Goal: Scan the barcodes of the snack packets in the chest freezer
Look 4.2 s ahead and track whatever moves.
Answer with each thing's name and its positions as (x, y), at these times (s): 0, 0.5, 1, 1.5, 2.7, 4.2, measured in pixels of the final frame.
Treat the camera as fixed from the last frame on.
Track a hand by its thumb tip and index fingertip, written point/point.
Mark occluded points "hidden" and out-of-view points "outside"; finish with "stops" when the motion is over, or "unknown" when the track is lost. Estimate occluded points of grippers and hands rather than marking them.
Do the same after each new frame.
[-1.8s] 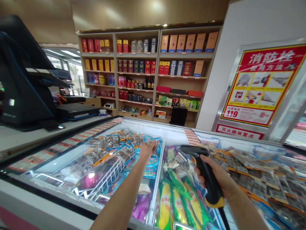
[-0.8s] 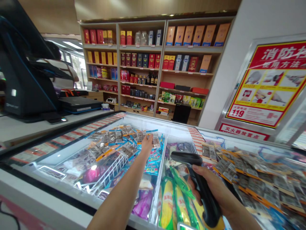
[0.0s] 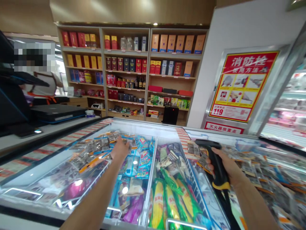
black and yellow barcode scanner: (217, 163) (246, 166) (253, 169) (218, 167) (219, 163) (221, 168)
orange-edged clear snack packet: (193, 150) (193, 150) (194, 148) hidden (133, 141) (131, 146)
orange-edged clear snack packet: hidden hidden hidden (194, 149) (194, 149) (165, 149)
left hand: (128, 141)/(122, 137) (157, 142)/(153, 134) (208, 164)/(202, 156) unknown
right hand: (210, 150)/(207, 153) (239, 154)/(237, 157) (244, 154)/(241, 158) (212, 155)/(208, 159) (212, 150)/(212, 157) (213, 157)/(215, 165)

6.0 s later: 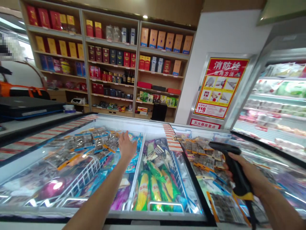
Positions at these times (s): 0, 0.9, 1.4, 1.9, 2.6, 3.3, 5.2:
black and yellow barcode scanner: (234, 167) (210, 160) (198, 156) (176, 151) (170, 161) (161, 172) (214, 139)
bunch of orange-edged snack packets: (201, 157) (176, 149) (155, 156) (160, 148) stops
orange-edged clear snack packet: hidden hidden hidden (142, 140) (135, 134) (143, 135) hidden
left hand: (138, 142)/(132, 132) (192, 161)/(193, 154) (152, 151)/(143, 144) (142, 145)/(142, 146) (134, 135)/(135, 135) (142, 137)/(144, 137) unknown

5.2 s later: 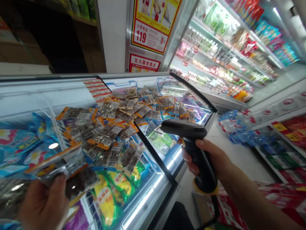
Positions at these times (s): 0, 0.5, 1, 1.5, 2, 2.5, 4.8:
black and yellow barcode scanner: (197, 153) (190, 138) (160, 169) (153, 146) (145, 153) (164, 166) (124, 220)
orange-edged clear snack packet: hidden hidden (102, 144) (78, 124) (93, 124) (106, 124) hidden
right hand: (194, 143)/(181, 144) (186, 126)/(172, 131) (163, 161)/(150, 164) (160, 136)/(152, 139) (150, 139)/(143, 148) (168, 150)/(158, 154) (118, 196)/(114, 202)

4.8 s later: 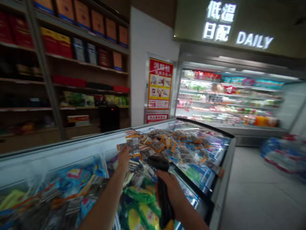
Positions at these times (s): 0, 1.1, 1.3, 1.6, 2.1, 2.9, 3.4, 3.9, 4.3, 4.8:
black and yellow barcode scanner: (163, 188) (171, 156) (171, 161) (161, 168) (160, 181) (168, 173) (186, 173) (183, 166) (189, 161) (187, 172)
orange-edged clear snack packet: hidden (141, 151) (138, 147) (130, 146) (134, 145) (107, 161) (90, 173) hidden hidden hidden
narrow orange-edged snack packet: (122, 146) (122, 146) (122, 146) (122, 146) (122, 146) (122, 146) (122, 146) (126, 144) (148, 144) (149, 156)
right hand: (156, 167)/(155, 176) (168, 147)/(168, 151) (169, 149)/(166, 154) (158, 155)/(155, 161) (156, 166)/(155, 174) (164, 159)/(163, 165) (180, 159)/(179, 165) (179, 155)/(179, 163) (187, 154)/(184, 159) (184, 158)/(179, 164)

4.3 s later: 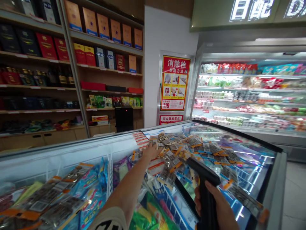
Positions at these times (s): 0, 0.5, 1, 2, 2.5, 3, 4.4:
black and yellow barcode scanner: (207, 192) (200, 215) (174, 178) (180, 228) (216, 220) (231, 208) (204, 189)
narrow orange-edged snack packet: (155, 150) (154, 166) (144, 157) (140, 157) (115, 168) (77, 179) hidden
left hand: (162, 148)/(159, 146) (155, 168)/(150, 167) (141, 156)/(142, 154) (137, 154)/(138, 153) (111, 167)/(109, 163) (72, 175)/(65, 169) (168, 160)/(166, 158)
right hand: (204, 180)/(198, 185) (197, 189)/(189, 195) (172, 165)/(170, 172) (172, 202)/(171, 223) (204, 192)/(201, 198) (219, 183)/(220, 191) (199, 172)/(195, 178)

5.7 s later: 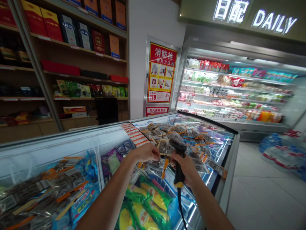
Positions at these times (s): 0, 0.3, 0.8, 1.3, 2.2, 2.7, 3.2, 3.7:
black and yellow barcode scanner: (179, 161) (177, 159) (176, 148) (169, 179) (191, 174) (199, 171) (198, 172) (193, 178)
orange-edged clear snack packet: (159, 164) (159, 164) (164, 149) (136, 142) (113, 164) (67, 181) (87, 183) (87, 183)
left hand: (157, 159)/(158, 161) (163, 156)/(162, 159) (159, 143)/(164, 152) (139, 140)/(139, 137) (111, 149)/(112, 150) (67, 160)/(65, 159) (164, 147)/(159, 144) unknown
right hand: (172, 154)/(174, 155) (169, 157)/(171, 155) (170, 144)/(173, 144) (165, 166)/(164, 172) (185, 157)/(184, 163) (193, 156)/(192, 163) (192, 157)/(191, 162) (186, 160)/(184, 166)

